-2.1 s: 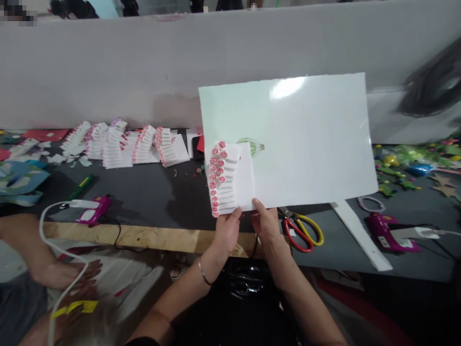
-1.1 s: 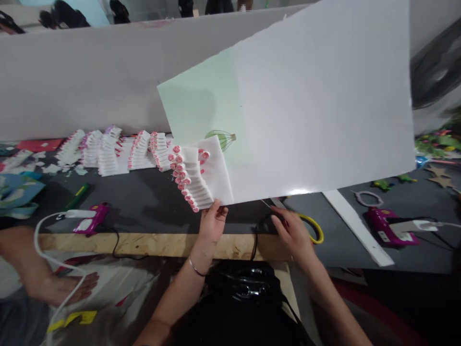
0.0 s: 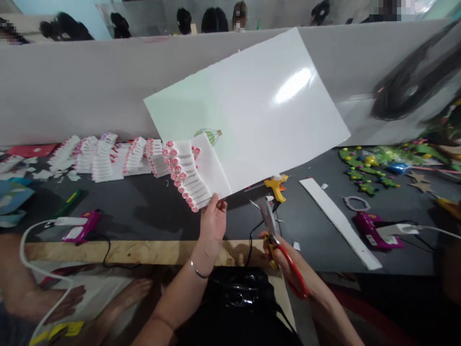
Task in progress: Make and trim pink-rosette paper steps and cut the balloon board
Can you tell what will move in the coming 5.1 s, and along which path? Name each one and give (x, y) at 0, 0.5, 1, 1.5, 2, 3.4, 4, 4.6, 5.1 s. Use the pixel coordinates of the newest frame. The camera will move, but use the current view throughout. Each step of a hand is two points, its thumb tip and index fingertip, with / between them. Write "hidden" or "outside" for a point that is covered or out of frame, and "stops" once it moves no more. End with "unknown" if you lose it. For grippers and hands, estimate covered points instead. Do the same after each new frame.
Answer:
white and green balloon board: (250, 117) (241, 109) (255, 115) (263, 115) (263, 113) (274, 123) (256, 134) (258, 131) (231, 113)
pink-rosette paper steps: (196, 172) (188, 173) (198, 177) (198, 177) (199, 178) (202, 182) (197, 189) (186, 191) (171, 184)
red and yellow scissors: (277, 245) (253, 241) (248, 233) (249, 234) (248, 233) (250, 236) (244, 237) (238, 236) (245, 263)
left hand: (217, 193)/(213, 195) (216, 197)/(208, 199) (221, 203)/(212, 204) (220, 203)/(213, 202) (222, 205)/(214, 203) (226, 212)/(219, 210) (219, 216)/(210, 210) (214, 217)/(207, 214) (199, 210)/(186, 205)
right hand: (268, 250)/(258, 239) (243, 243)/(238, 233) (237, 232)/(233, 223) (236, 231)/(235, 229) (237, 232)/(238, 231) (236, 232)/(235, 233) (232, 230)/(226, 227) (225, 231)/(222, 231) (243, 268)/(228, 255)

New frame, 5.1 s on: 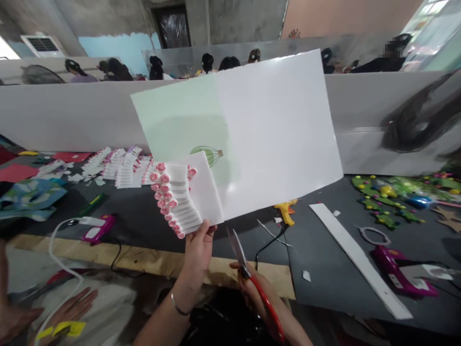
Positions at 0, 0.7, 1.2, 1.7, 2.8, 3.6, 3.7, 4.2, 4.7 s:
white and green balloon board: (245, 137) (280, 153) (277, 159) (277, 154) (283, 153) (309, 167) (299, 152) (298, 148) (256, 151)
pink-rosette paper steps: (187, 194) (198, 195) (208, 200) (208, 198) (208, 200) (224, 199) (221, 198) (215, 196) (196, 199)
red and yellow scissors: (251, 281) (261, 257) (257, 248) (249, 243) (249, 244) (272, 253) (268, 248) (257, 240) (235, 231)
left hand: (209, 221)/(198, 215) (215, 225)/(207, 225) (229, 230)/(221, 228) (229, 229)/(221, 226) (229, 230)/(224, 228) (239, 232)/(231, 232) (242, 233)/(232, 232) (236, 227)/(228, 227) (215, 226)/(209, 224)
right hand: (248, 286)/(234, 272) (253, 255)/(248, 267) (246, 242)/(245, 239) (236, 241)/(238, 248) (236, 238)/(234, 243) (266, 246)/(256, 259) (258, 241)/(257, 254) (245, 238)/(248, 236) (226, 229)/(228, 234)

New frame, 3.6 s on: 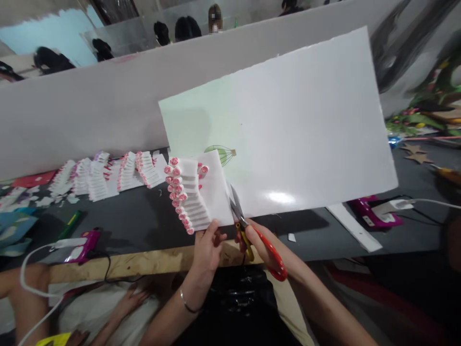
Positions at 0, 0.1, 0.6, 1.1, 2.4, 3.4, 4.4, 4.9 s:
white and green balloon board: (275, 137) (262, 123) (260, 118) (218, 132) (236, 150) (249, 145) (242, 162) (238, 153)
pink-rosette paper steps: (198, 190) (193, 190) (188, 189) (168, 198) (183, 203) (186, 198) (192, 196) (186, 197)
red and yellow scissors: (251, 233) (246, 228) (237, 223) (216, 219) (219, 227) (245, 228) (244, 224) (245, 230)
left hand: (219, 219)/(212, 220) (220, 220)/(213, 221) (215, 216)/(207, 217) (194, 220)/(188, 219) (203, 223)/(198, 226) (202, 223)/(194, 223) (208, 221)/(201, 221) (206, 217)/(200, 220)
right hand: (242, 228)/(238, 241) (235, 225)/(238, 236) (224, 224)/(229, 221) (204, 220)/(210, 223) (207, 226)/(217, 228) (243, 217)/(233, 233) (231, 216)/(234, 231) (231, 220)/(233, 239)

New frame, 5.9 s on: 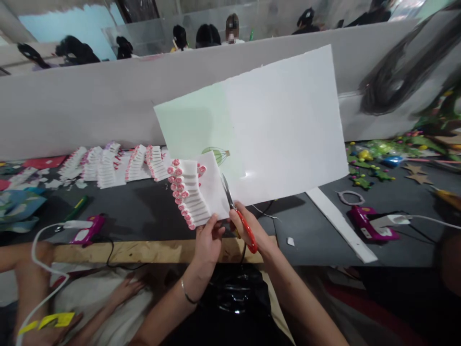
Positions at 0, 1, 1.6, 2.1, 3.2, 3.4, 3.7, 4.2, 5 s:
white and green balloon board: (254, 135) (258, 115) (260, 128) (259, 132) (266, 139) (268, 131) (265, 127) (269, 128) (274, 130)
pink-rosette paper steps: (198, 190) (186, 181) (195, 187) (196, 188) (202, 188) (201, 187) (198, 188) (200, 189) (203, 191)
red and yellow scissors: (238, 213) (225, 202) (229, 208) (229, 208) (237, 206) (235, 201) (231, 201) stops
left hand: (219, 216)/(212, 214) (209, 209)/(205, 211) (214, 212)/(208, 215) (214, 214)/(209, 216) (217, 213)/(212, 213) (219, 214)/(213, 215) (215, 216)/(210, 216) (218, 215)/(213, 215) (219, 217)/(215, 217)
right hand: (228, 210)/(229, 216) (214, 203)/(216, 196) (219, 204)/(220, 202) (219, 205)/(220, 208) (230, 199)/(229, 212) (226, 197)/(225, 199) (223, 198)/(221, 195) (221, 198)/(222, 196) (222, 198)/(223, 199)

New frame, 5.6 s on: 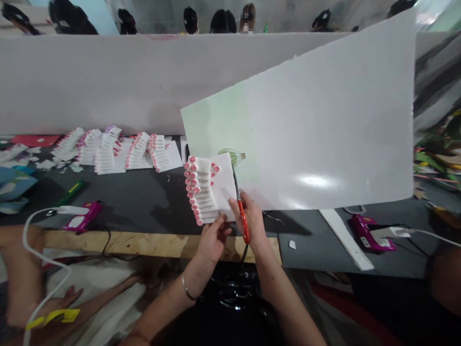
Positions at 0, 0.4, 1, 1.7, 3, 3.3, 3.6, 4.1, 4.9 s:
white and green balloon board: (292, 133) (293, 132) (284, 146) (297, 142) (304, 140) (304, 137) (307, 138) (285, 152) (312, 167)
red and yellow scissors: (240, 203) (240, 204) (244, 208) (247, 199) (248, 201) (248, 202) (247, 201) (246, 200) (252, 220)
left hand: (227, 217)/(221, 217) (228, 216)/(221, 216) (225, 216)/(218, 216) (231, 220)/(224, 220) (232, 222)/(225, 222) (233, 222)/(226, 222) (232, 223)/(225, 222) (224, 219)/(216, 219) (215, 223)/(207, 213)
right hand: (230, 199)/(231, 200) (230, 199)/(233, 206) (236, 203)/(235, 210) (237, 192)/(236, 197) (238, 198)/(243, 204) (238, 196)/(244, 205) (236, 196)/(245, 207) (240, 194)/(239, 207) (252, 216)/(235, 210)

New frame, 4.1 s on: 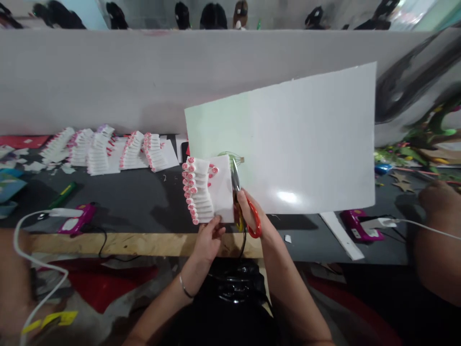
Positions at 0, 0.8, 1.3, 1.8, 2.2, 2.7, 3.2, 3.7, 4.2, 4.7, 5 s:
white and green balloon board: (279, 149) (305, 163) (309, 192) (285, 135) (267, 101) (257, 65) (249, 90) (237, 122) (221, 139) (207, 159) (205, 143)
pink-rosette paper steps: (207, 190) (204, 192) (215, 197) (178, 179) (197, 179) (198, 183) (203, 183) (229, 186) (236, 198) (236, 211) (238, 211)
red and yellow scissors: (242, 197) (248, 215) (248, 236) (249, 255) (257, 209) (265, 193) (265, 193) (281, 183) (283, 179) (272, 182) (272, 181)
left hand: (221, 217)/(214, 216) (213, 221)/(205, 211) (212, 225)/(206, 220) (197, 208)/(188, 210) (218, 201)/(214, 204) (227, 199)/(234, 193) (233, 201)/(241, 196) (217, 222)/(216, 226) (151, 179)/(161, 184) (169, 205)/(172, 202) (170, 209)/(170, 205)
right hand: (237, 191)/(236, 204) (249, 211)/(232, 207) unknown

